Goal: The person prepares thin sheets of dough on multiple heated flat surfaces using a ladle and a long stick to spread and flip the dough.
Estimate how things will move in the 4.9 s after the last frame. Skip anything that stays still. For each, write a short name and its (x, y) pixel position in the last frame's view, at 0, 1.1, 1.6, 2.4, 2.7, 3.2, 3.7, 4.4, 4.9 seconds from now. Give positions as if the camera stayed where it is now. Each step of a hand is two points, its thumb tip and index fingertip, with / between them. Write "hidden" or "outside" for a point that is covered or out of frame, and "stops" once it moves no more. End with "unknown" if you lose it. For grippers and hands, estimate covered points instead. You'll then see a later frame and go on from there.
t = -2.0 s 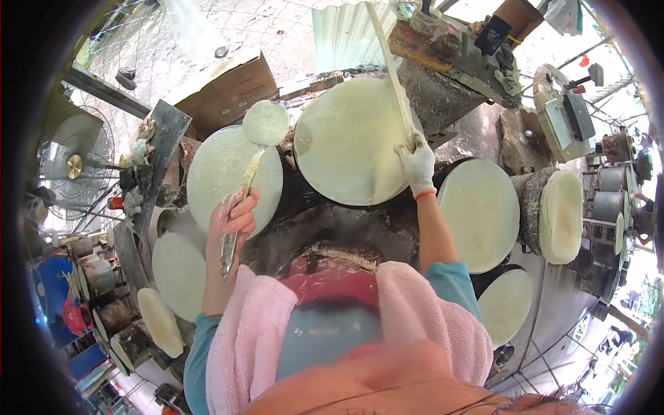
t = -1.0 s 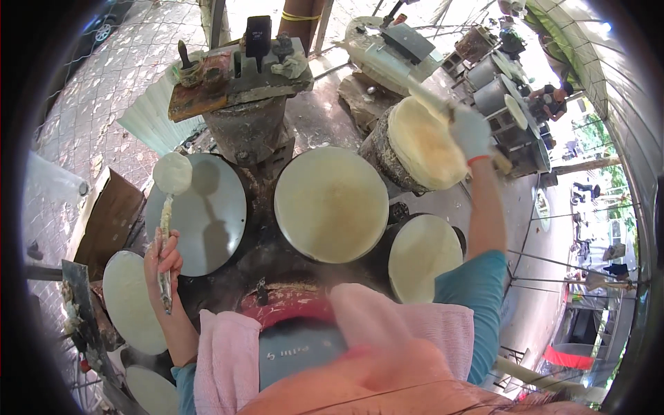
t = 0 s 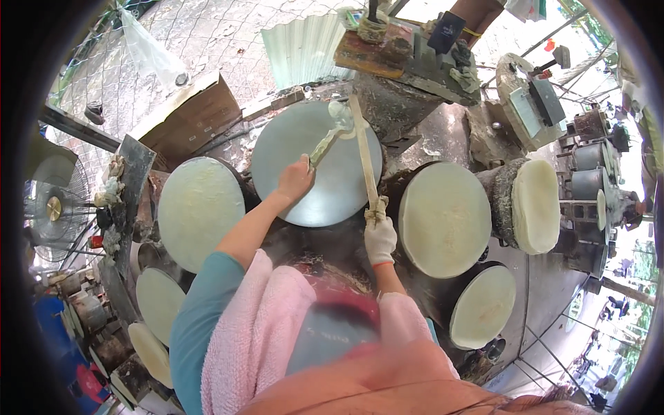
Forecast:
metal ladle: (322, 147) (233, 188) (236, 211) (232, 217) (244, 185) (273, 236) (211, 227) (219, 238) (234, 249)
long wooden stick: (368, 176) (371, 161) (336, 160) (322, 160) (333, 141) (349, 203) (297, 205) (332, 212) (342, 213)
left hand: (314, 169)/(306, 162) (241, 214)/(242, 216) (247, 233)/(248, 238) (243, 232)/(242, 237) (247, 206)/(242, 210) (262, 263)/(258, 263) (215, 255)/(214, 250) (230, 260)/(229, 257) (248, 271)/(249, 274)
right hand: (373, 216)/(381, 209) (370, 188)/(370, 180) (360, 181)/(356, 176) (362, 169)/(357, 167) (367, 157)/(361, 155) (368, 230)/(361, 226) (291, 209)/(291, 214) (336, 226)/(335, 232) (363, 227)/(365, 230)

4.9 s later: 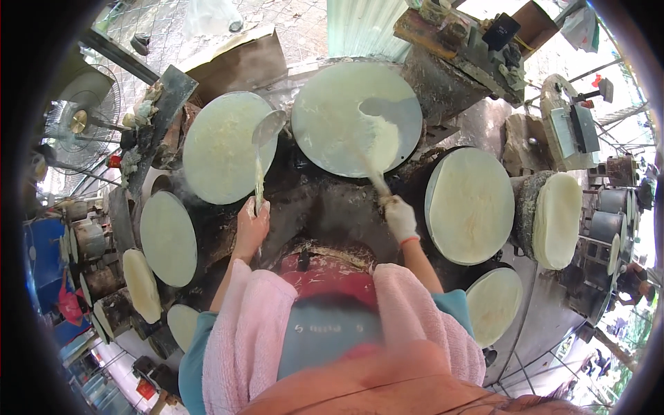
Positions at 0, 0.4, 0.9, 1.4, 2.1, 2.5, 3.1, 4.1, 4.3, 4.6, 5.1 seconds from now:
metal ladle: (259, 176) (267, 171) (269, 169) (294, 156) (348, 115) (326, 127) (362, 125) (450, 151) (480, 196) (498, 244) (495, 244)
long wooden stick: (373, 174) (383, 141) (376, 91) (407, 158) (374, 168) (340, 155) (492, 262) (549, 289) (528, 343) (488, 345) (498, 344)
thin round dough sheet: (470, 205) (470, 205) (470, 205) (470, 205) (470, 205) (470, 205) (470, 205) (517, 249) (507, 303) (479, 300) (481, 304)
left hand: (268, 202)/(267, 206) (274, 200)/(273, 207) (277, 197)/(276, 202) (301, 180)/(300, 187) (352, 127)/(350, 130) (334, 132)/(330, 133) (340, 125)/(349, 134) (434, 149)/(442, 162) (467, 194)/(473, 207) (483, 245)/(488, 254) (477, 245)/(481, 257)
right hand: (392, 192)/(392, 196) (406, 174)/(409, 167) (395, 130)/(402, 115) (407, 184)/(407, 177) (369, 200)/(375, 192) (344, 186)/(344, 181) (461, 258)/(474, 268) (533, 286)/(534, 286) (503, 337)/(506, 338) (469, 340)/(472, 342) (482, 338)/(484, 339)

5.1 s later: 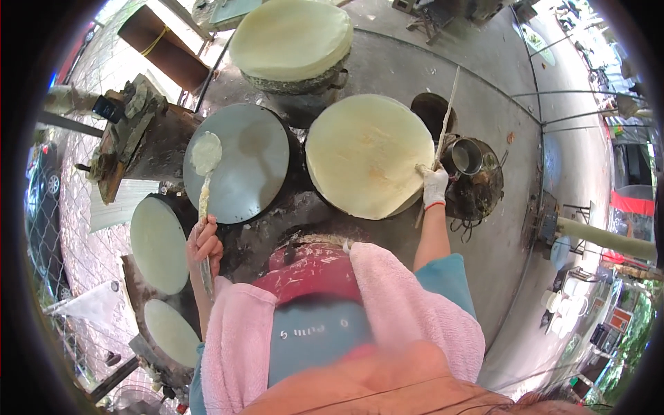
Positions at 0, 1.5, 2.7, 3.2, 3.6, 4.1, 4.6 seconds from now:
metal ladle: (204, 197) (299, 390) (411, 363) outside outside outside outside
long wooden stick: (441, 140) hidden (387, 348) (394, 384) (351, 404) (285, 400) (285, 413)
thin round dough sheet: (369, 156) (284, 53) hidden hidden hidden hidden hidden
left hand: (199, 222)/(210, 219) (312, 391)/(316, 391) (411, 361)/(413, 358) outside outside outside outside
right hand: (419, 164)/(426, 158) (253, 83)/(253, 78) (386, 333)/(376, 330) (391, 361)/(379, 363) (365, 380)/(354, 381) (293, 388)/(284, 386) (286, 402)/(282, 401)

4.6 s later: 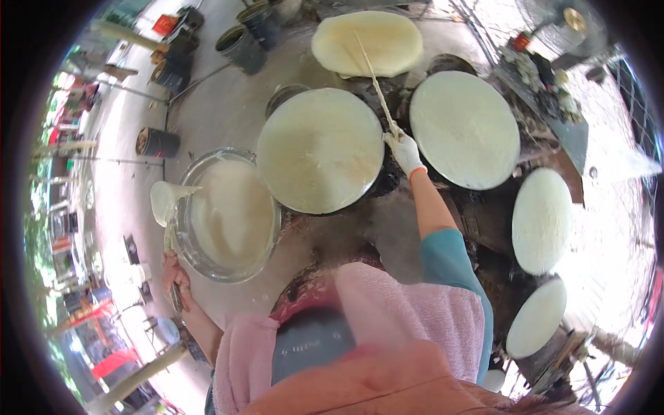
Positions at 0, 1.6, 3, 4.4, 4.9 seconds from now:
metal ladle: (168, 241) (166, 252) (166, 251) (176, 244) (186, 239)
long wooden stick: (383, 104) (288, 191) (380, 245) (416, 221) (425, 165)
left hand: (166, 258)/(168, 244) (165, 260)/(170, 259) (165, 261)/(172, 258) (174, 255)/(180, 254) (183, 252)/(189, 247)
right hand: (390, 136)/(394, 127) (331, 198)/(325, 175) (390, 281)/(401, 268) (414, 264)/(431, 253) (441, 209)/(453, 191)

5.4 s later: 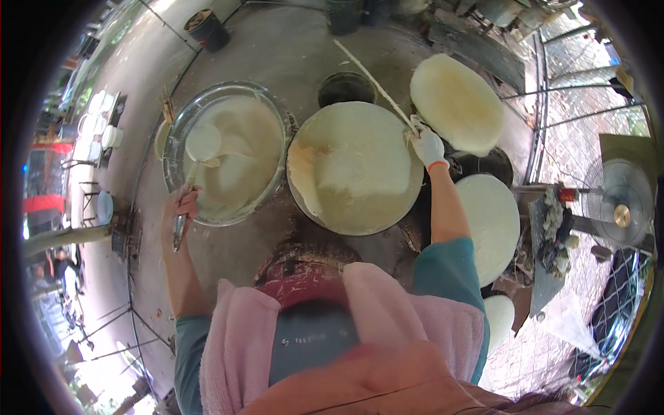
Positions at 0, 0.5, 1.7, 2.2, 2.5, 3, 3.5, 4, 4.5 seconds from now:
metal ladle: (192, 176) (230, 206) (231, 208) (229, 213) (228, 210) (247, 185) (234, 207) (199, 236) (132, 154)
long wooden stick: (386, 95) (380, 106) (462, 16) (423, 112) (425, 110) (343, 216) (280, 252) (258, 262) (301, 236)
thin round dough sheet: (356, 167) (354, 168) (483, 53) (454, 100) stops
left hand: (186, 185)/(197, 188) (234, 215)/(233, 221) (233, 223)/(231, 221) (232, 227)/(227, 228) (234, 229)/(229, 230) (241, 192)/(241, 191) (231, 215)/(231, 218) (201, 228)/(204, 234) (134, 152)/(142, 156)
right hand: (411, 135)/(414, 123) (404, 131)/(405, 124) (515, 56)/(512, 43) (450, 132)/(450, 123) (454, 138)/(458, 128) (336, 260)/(353, 246) (277, 290)/(290, 283) (266, 310)/(272, 304) (284, 286)/(300, 276)

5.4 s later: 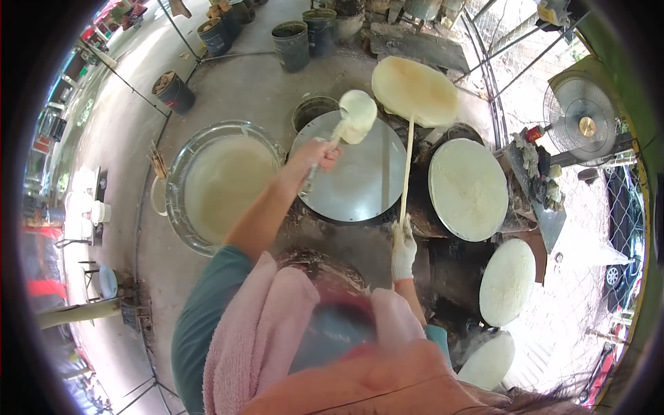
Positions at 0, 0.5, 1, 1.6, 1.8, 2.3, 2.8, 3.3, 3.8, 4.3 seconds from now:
metal ladle: (332, 143) (327, 141) (304, 143) (278, 160) (268, 170) (266, 186) (265, 196) (262, 203) (260, 201) (279, 189)
long wooden stick: (406, 187) (377, 188) (393, 177) (362, 172) (384, 173) (361, 174) (375, 170) (370, 145) (354, 155) (348, 166)
left hand: (338, 140)/(342, 153) (324, 167)/(315, 160) (296, 164)/(292, 163) (281, 184)/(275, 181) (276, 194)/(271, 193) (277, 208)/(274, 211) (278, 215)/(274, 218) (275, 221)/(273, 224) (272, 217)/(267, 222) (272, 211)/(265, 211)
right hand: (399, 226)/(407, 217) (375, 210)/(377, 210) (389, 205)/(390, 201) (383, 201)/(382, 197) (394, 194)/(392, 189) (388, 192)/(385, 188) (398, 179)/(393, 174) (396, 164)/(389, 161) (388, 167)/(382, 165) (385, 177)/(379, 172)

